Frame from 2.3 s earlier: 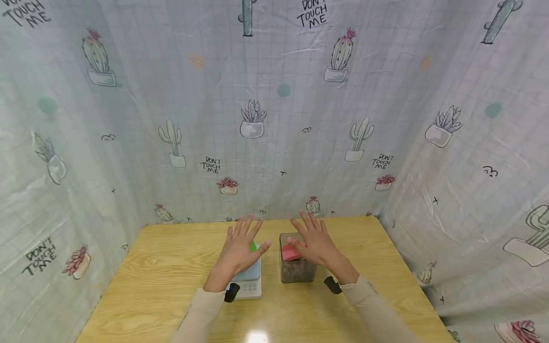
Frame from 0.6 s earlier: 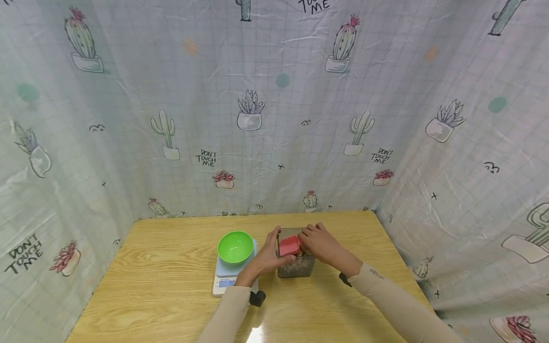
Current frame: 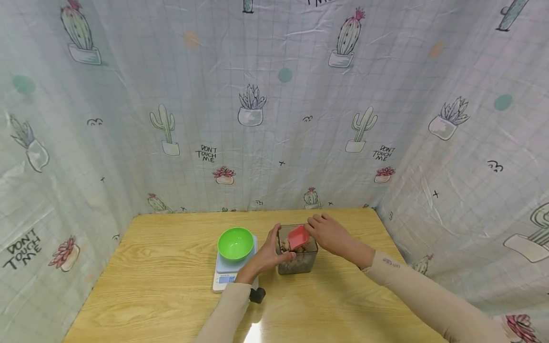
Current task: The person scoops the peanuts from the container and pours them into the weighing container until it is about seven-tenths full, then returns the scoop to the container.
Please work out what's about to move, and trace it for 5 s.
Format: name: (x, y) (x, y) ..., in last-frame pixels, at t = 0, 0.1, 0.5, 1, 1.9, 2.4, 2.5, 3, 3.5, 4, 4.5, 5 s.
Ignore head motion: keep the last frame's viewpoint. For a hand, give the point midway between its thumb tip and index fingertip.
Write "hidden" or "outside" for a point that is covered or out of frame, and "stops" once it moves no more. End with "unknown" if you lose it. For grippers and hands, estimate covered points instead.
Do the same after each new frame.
red plastic scoop: (298, 237) (300, 236) (303, 234) (298, 241) (296, 244) (294, 243) (294, 242) (297, 235) (301, 231) (298, 224) (283, 220) (263, 224)
scoopful of peanuts: hidden hidden hidden hidden (289, 247) (289, 245) (290, 245) (291, 235) (294, 231) (293, 225) (276, 221) (257, 226)
left hand: (286, 239) (286, 239) (287, 239) (286, 238) (287, 239) (287, 239) (287, 239) (286, 239) (286, 239) (280, 233) (253, 227) (231, 234)
right hand: (308, 232) (308, 231) (308, 229) (302, 236) (301, 243) (298, 243) (299, 241) (304, 235) (310, 232) (308, 225) (292, 220) (272, 223)

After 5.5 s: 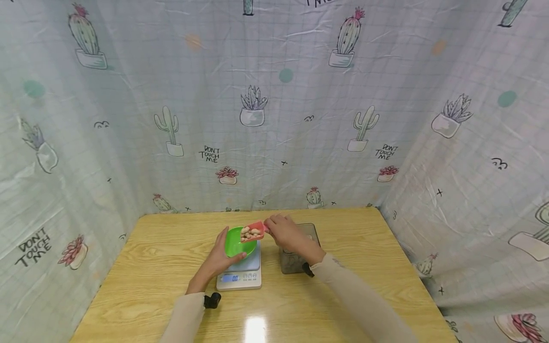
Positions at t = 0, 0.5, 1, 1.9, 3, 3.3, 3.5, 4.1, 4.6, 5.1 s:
red plastic scoop: (254, 232) (250, 233) (253, 224) (282, 220) (305, 236) (307, 235) (308, 233) (302, 240) (299, 243) (299, 243)
scoopful of peanuts: (250, 233) (245, 238) (237, 249) stops
left hand: (234, 241) (234, 241) (233, 241) (248, 230) (289, 239) stops
right hand: (264, 231) (256, 227) (260, 221) (294, 222) (317, 235) (317, 231) (314, 229) (306, 235) (304, 238) (306, 243)

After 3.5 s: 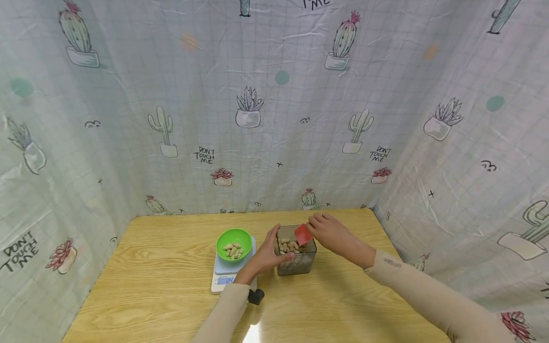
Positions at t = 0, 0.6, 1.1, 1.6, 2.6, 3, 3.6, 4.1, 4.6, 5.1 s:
red plastic scoop: (304, 234) (298, 241) (295, 245) (295, 245) (295, 241) (298, 237) (303, 233) (306, 228) (304, 221) (290, 217)
scoopful of peanuts: hidden hidden hidden (289, 250) (288, 242) (291, 238) (295, 234) (300, 229) (297, 222) (282, 218)
left hand: (286, 239) (286, 240) (285, 240) (286, 240) (285, 240) (286, 240) (286, 240) (283, 238) (273, 230) (250, 228)
right hand: (310, 230) (302, 237) (300, 239) (302, 245) (305, 239) (307, 237) (314, 235) (317, 229) (314, 222) (300, 217)

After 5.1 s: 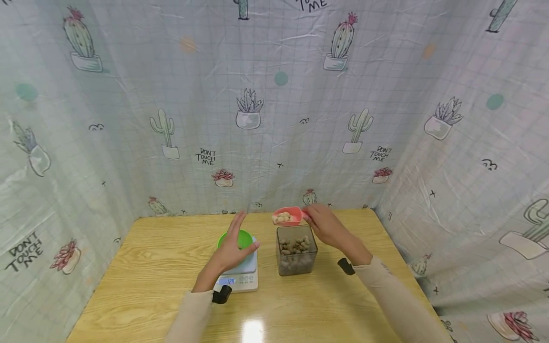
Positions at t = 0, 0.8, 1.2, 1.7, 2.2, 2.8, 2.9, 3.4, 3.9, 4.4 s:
red plastic scoop: (290, 216) (264, 223) (256, 231) (249, 236) (245, 235) (253, 228) (255, 228) (264, 226) (284, 224) (301, 231)
scoopful of peanuts: (282, 218) (256, 224) (250, 231) (244, 237) (239, 240) (235, 247) (235, 247) hidden hidden hidden
left hand: (250, 228) (229, 238) (229, 242) (230, 245) (230, 245) (230, 245) (230, 244) (228, 232) (248, 228) (276, 237)
right hand: (300, 216) (274, 222) (265, 228) (257, 234) (251, 230) (264, 226) (265, 226) (275, 225) (296, 226) (312, 233)

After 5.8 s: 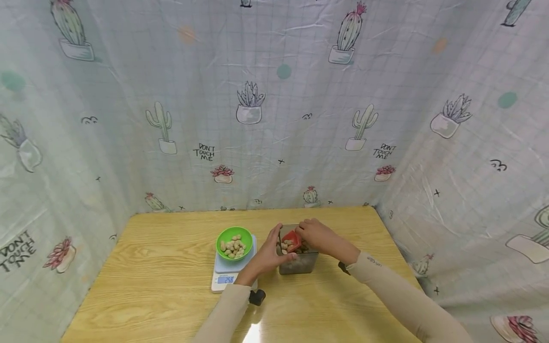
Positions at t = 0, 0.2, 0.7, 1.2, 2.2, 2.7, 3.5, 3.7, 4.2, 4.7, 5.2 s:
red plastic scoop: (293, 239) (295, 242) (294, 244) (293, 242) (296, 235) (302, 232) (304, 219) (300, 217) (282, 215) (262, 224) (250, 230)
scoopful of peanuts: hidden hidden (288, 248) (288, 246) (289, 233) (294, 232) (295, 218) (291, 216) (273, 214) (254, 224) (242, 231)
right hand: (299, 238) (301, 240) (300, 242) (298, 242) (307, 235) (313, 233) (314, 221) (310, 218) (292, 216) (271, 223) (259, 228)

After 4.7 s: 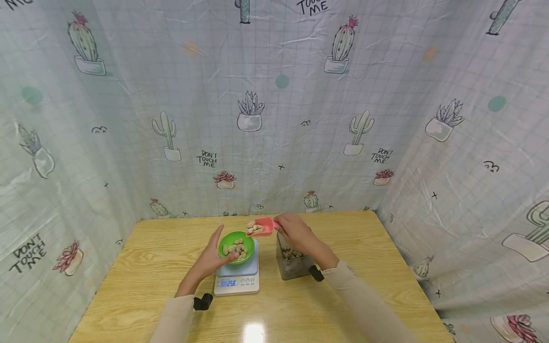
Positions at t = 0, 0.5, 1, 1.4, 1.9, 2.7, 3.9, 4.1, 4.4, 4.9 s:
red plastic scoop: (262, 227) (251, 233) (249, 236) (250, 235) (253, 232) (277, 231) (301, 241) (300, 239) (295, 244) (294, 248)
scoopful of peanuts: (255, 228) (244, 235) (243, 240) (236, 247) (235, 246) hidden hidden hidden hidden hidden
right hand: (271, 226) (259, 231) (257, 234) (256, 229) (260, 227) (289, 229) (308, 235) (305, 234) (298, 240) (298, 245)

